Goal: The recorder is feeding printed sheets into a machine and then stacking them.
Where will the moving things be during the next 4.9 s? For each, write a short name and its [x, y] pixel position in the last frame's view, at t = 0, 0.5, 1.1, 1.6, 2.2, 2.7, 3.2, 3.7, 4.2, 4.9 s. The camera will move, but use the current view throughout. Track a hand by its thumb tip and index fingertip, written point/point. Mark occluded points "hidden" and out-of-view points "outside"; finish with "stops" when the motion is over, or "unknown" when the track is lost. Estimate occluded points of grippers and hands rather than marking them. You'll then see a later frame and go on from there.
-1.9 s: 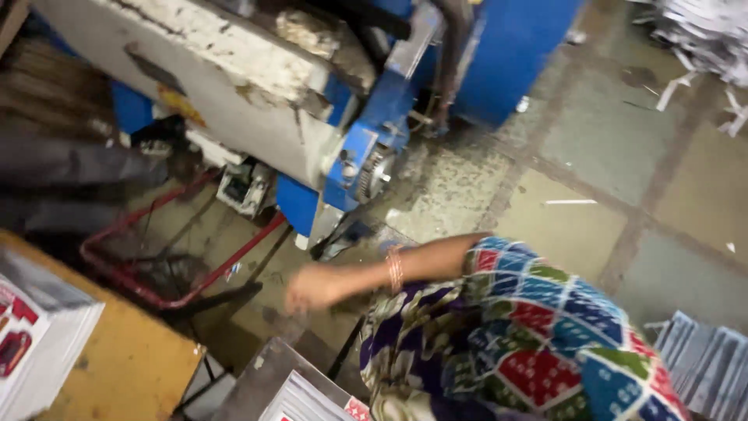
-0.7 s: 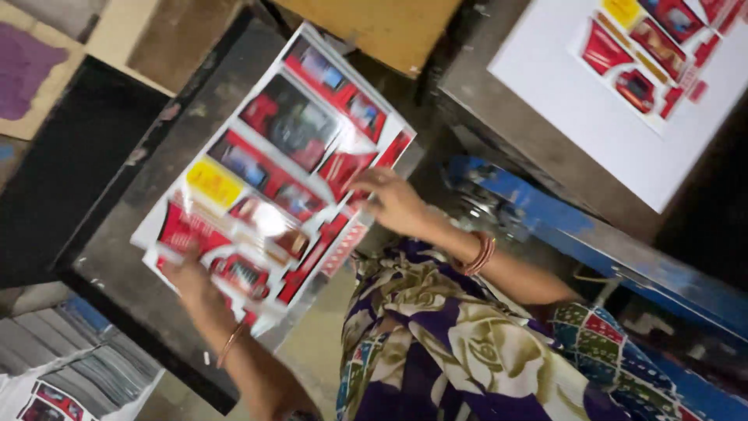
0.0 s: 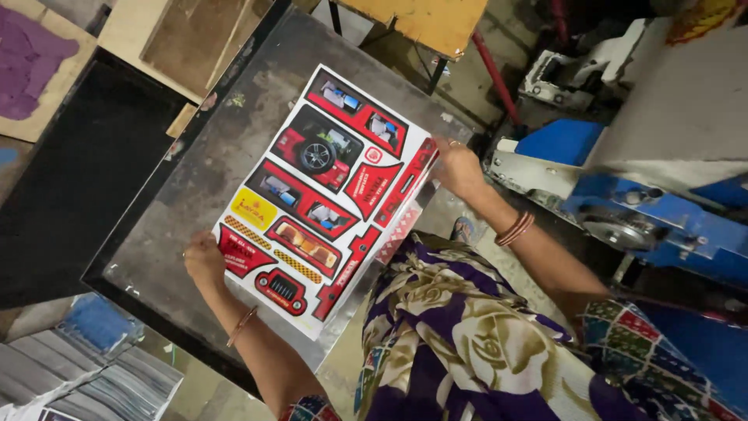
red toy-car sticker sheet: [318, 196] [288, 181] [288, 181] [288, 181] hidden hidden hidden hidden hidden hidden
red toy-car sticker sheet: hidden hidden outside [401, 112] [307, 216] [319, 191] [437, 184] [437, 184] [437, 184] hidden
red toy-car sticker sheet: hidden hidden hidden [711, 17] hidden hidden hidden outside [356, 190] [303, 252]
left hand: [209, 234]/[206, 231] [257, 198]/[245, 197] [469, 147]/[465, 133] [292, 172]/[283, 165] [188, 260]/[176, 255] [197, 210]/[195, 210] [392, 144]/[387, 130] [512, 165]/[509, 151] [259, 216]/[255, 227] [217, 256]/[217, 253]
right hand: [434, 178]/[433, 137] [504, 169]/[515, 151] [722, 62]/outside [437, 171]/[440, 148] [408, 201]/[398, 140] [437, 175]/[442, 131] outside [624, 94]/[675, 78] [428, 199]/[424, 181] [436, 208]/[429, 161]

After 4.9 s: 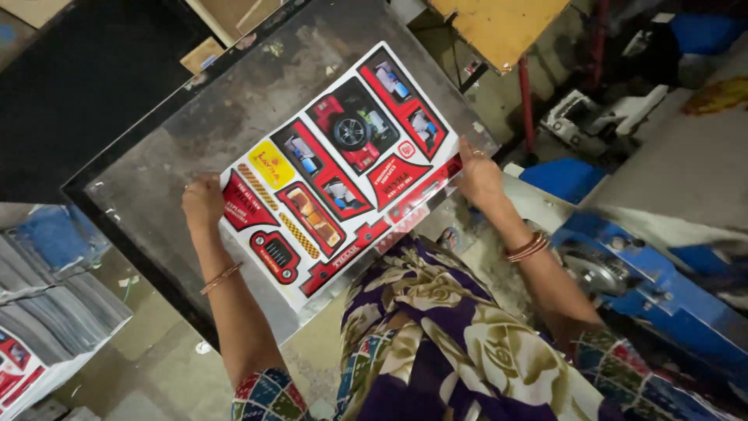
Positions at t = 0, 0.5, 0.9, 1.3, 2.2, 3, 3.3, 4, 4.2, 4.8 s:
red toy-car sticker sheet: [337, 175] [356, 174] [501, 168] [501, 168] hidden hidden hidden hidden hidden hidden
red toy-car sticker sheet: hidden hidden hidden outside [360, 185] [346, 185] [271, 191] [271, 191] [271, 191] hidden
red toy-car sticker sheet: hidden hidden hidden hidden hidden hidden hidden [508, 173] [369, 208] [245, 299]
left hand: [213, 176]/[213, 174] [268, 155]/[249, 145] [457, 152]/[459, 133] [516, 188]/[522, 181] [234, 209]/[213, 206] [258, 168]/[246, 159] [362, 151]/[360, 134] [457, 171]/[460, 168] [333, 175]/[327, 170] [193, 254]/[173, 254]
right hand: [454, 184]/[462, 136] [491, 204]/[505, 175] outside [672, 158]/[713, 158] [410, 239]/[416, 195] [477, 212]/[487, 193] [658, 228]/[654, 234] [460, 206]/[470, 185] [415, 235]/[415, 217] [366, 293]/[359, 244]

